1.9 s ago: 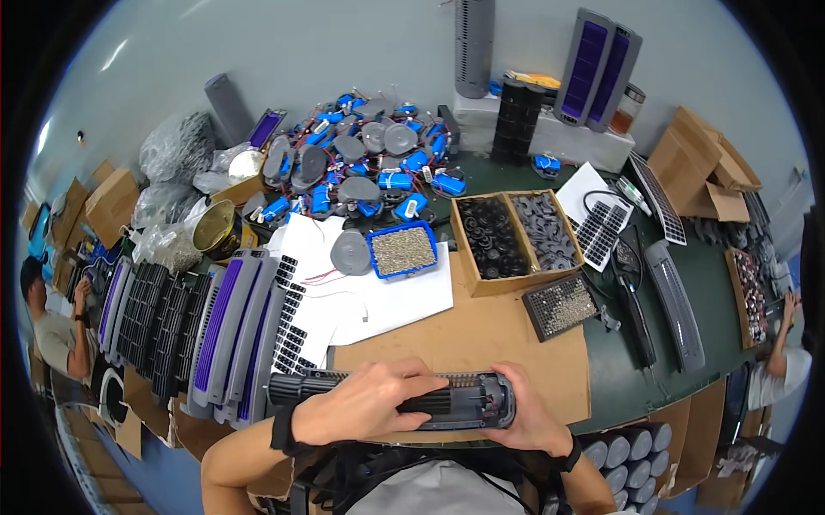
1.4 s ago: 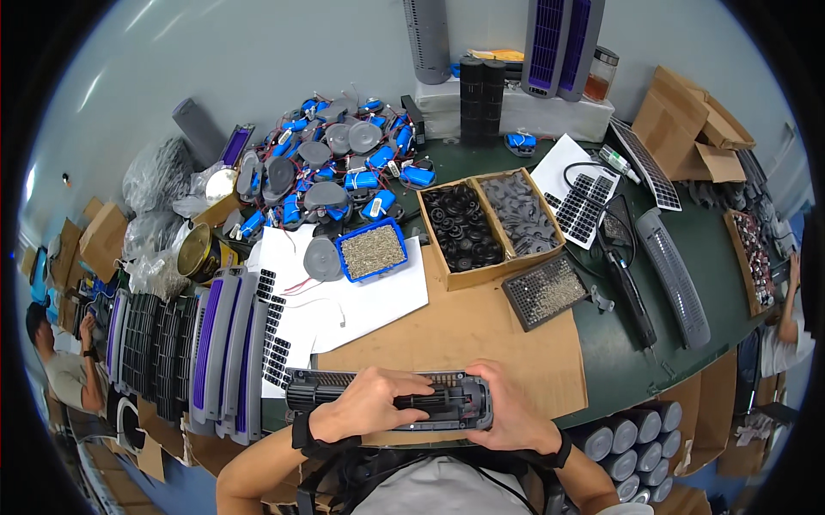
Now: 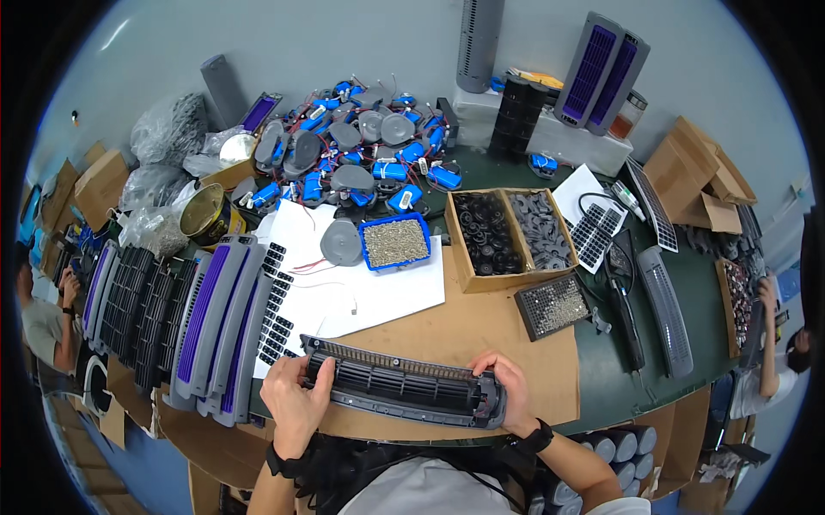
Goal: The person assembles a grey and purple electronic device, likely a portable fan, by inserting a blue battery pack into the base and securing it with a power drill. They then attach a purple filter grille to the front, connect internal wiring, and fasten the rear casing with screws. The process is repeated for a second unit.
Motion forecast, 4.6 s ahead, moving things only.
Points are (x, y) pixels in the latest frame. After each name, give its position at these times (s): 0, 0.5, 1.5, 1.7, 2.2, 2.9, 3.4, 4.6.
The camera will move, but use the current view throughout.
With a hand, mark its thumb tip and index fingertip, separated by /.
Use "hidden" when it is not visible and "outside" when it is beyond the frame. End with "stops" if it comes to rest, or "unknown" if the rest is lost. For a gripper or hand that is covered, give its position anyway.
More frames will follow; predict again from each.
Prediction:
grey fan housing shell: (402, 386) (403, 385) (443, 387) (445, 388) (450, 385) (441, 392) (429, 407) (439, 401)
black cylindrical blower wheel: (397, 385) (399, 383) (449, 380) (449, 380) (449, 380) (449, 380) (449, 380) (417, 399)
small black bearing ring: hidden hidden hidden hidden hidden hidden (373, 369) (359, 385)
left hand: (329, 362)/(309, 364) (339, 363)/(320, 365) (330, 337)/(323, 327) (369, 362)/(357, 344) (404, 433)/(408, 374) (394, 397)/(383, 346) (368, 373)/(373, 354) (356, 394)/(357, 378)
right hand: (498, 366)/(477, 377) (497, 369)/(482, 379) (516, 251)/(512, 238) (500, 227)/(496, 222) (541, 219)/(546, 216) (447, 292)/(437, 280) (382, 379)/(349, 346) (443, 413)/(456, 385)

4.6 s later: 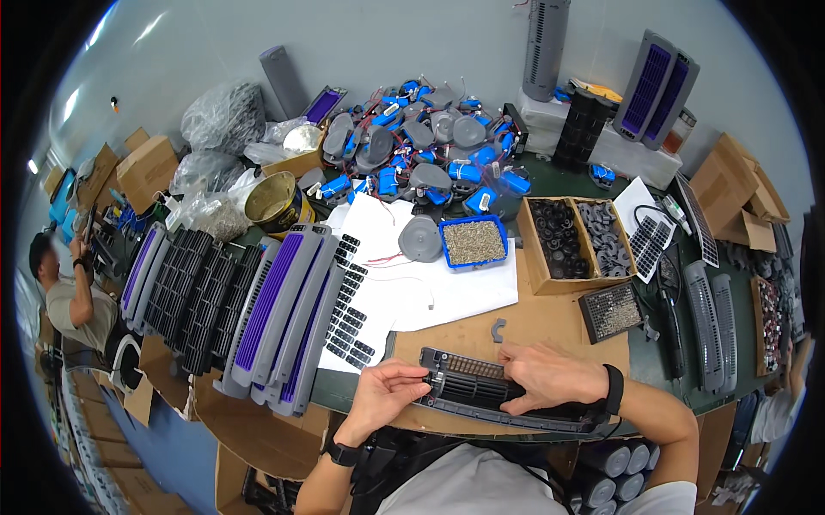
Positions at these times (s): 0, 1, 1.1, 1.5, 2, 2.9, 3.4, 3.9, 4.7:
black cylindrical blower wheel: (495, 393) (510, 391) (510, 391) (510, 391) (481, 394) (490, 387) (493, 385) (514, 394) (514, 394)
small grey curved clip: (498, 330) (498, 330) (497, 336) (462, 376) (429, 371) (440, 375) stops
left hand: (425, 388)/(428, 372) (437, 367)/(431, 368) (431, 364)/(427, 365) (450, 377)/(450, 365) (424, 370)/(427, 356) (435, 373)/(432, 362) (440, 371)/(432, 341) (437, 253)/(436, 244) (461, 246)/(457, 241)
right hand: (509, 408)/(522, 382) (510, 335)/(501, 332) (505, 329)/(497, 327) (471, 378)/(467, 365) (492, 418)/(473, 362) unknown

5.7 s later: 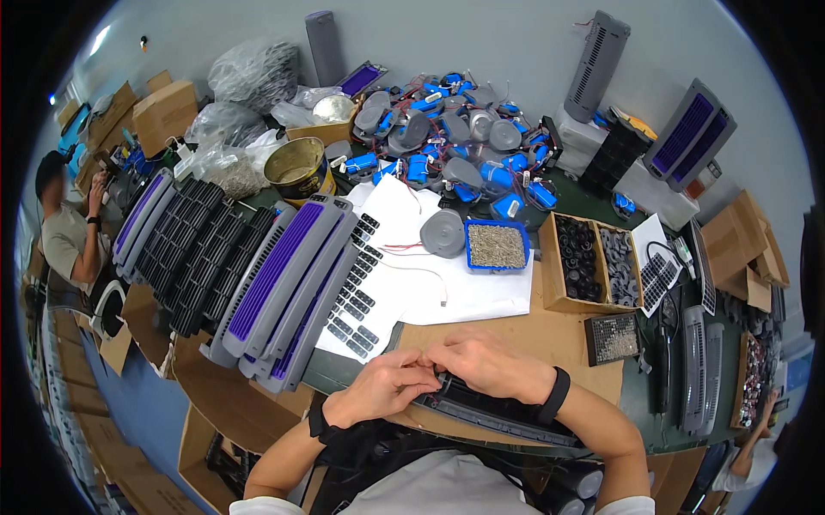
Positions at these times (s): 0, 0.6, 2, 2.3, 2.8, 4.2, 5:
grey fan housing shell: (503, 413) (515, 404) (494, 403) (491, 400) (484, 402) (468, 394) (495, 403)
black corded electric screwdriver: (664, 372) hidden (545, 343) (536, 346) (518, 363) (519, 408) (607, 278)
left hand: (431, 389)/(437, 383) (433, 386)/(433, 342) (450, 383)/(443, 342) (451, 384)/(444, 343) (449, 388)/(443, 345) (458, 427)/(446, 341) (491, 317)/(494, 306)
right hand: (448, 368)/(432, 358) (593, 313)/(593, 295) (593, 362)/(517, 308) (573, 359)/(497, 312) (531, 386)/(471, 330) (527, 436)/(475, 363) (581, 268)/(614, 250)

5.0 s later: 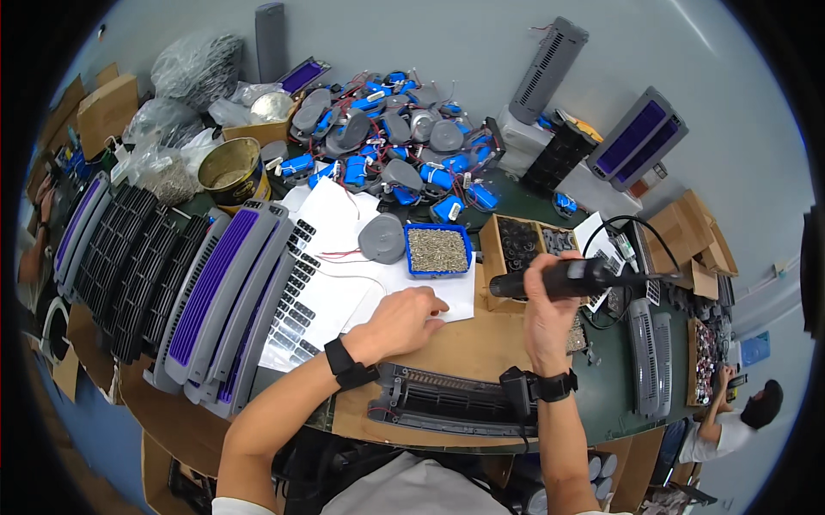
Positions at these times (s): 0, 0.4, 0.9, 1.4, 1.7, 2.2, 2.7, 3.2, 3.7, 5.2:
grey fan housing shell: (454, 403) (454, 403) (454, 403) (454, 403) (454, 403) (454, 403) (446, 410) (438, 407) (423, 402) (474, 344)
black corded electric screwdriver: (554, 279) (535, 282) (540, 313) (550, 367) (530, 386) (504, 405) (471, 403) (424, 406) (394, 415) (610, 378)
left hand: (437, 322)/(439, 310) (430, 330)/(435, 315) (436, 341)/(436, 326) (396, 363)/(403, 371) (395, 366)/(404, 384) (403, 375)/(410, 385) (395, 437)/(410, 383) (402, 427)/(411, 383) (398, 431)/(411, 386) (345, 376)/(343, 324)
right hand: (529, 271)/(562, 252) (506, 278)/(536, 257) (564, 309)/(582, 266) (606, 372)/(604, 317) (562, 394)/(587, 335) (529, 406)/(571, 351) (464, 402)/(519, 356) (417, 414)/(455, 372) (384, 431)/(404, 404) (523, 417)/(494, 376)

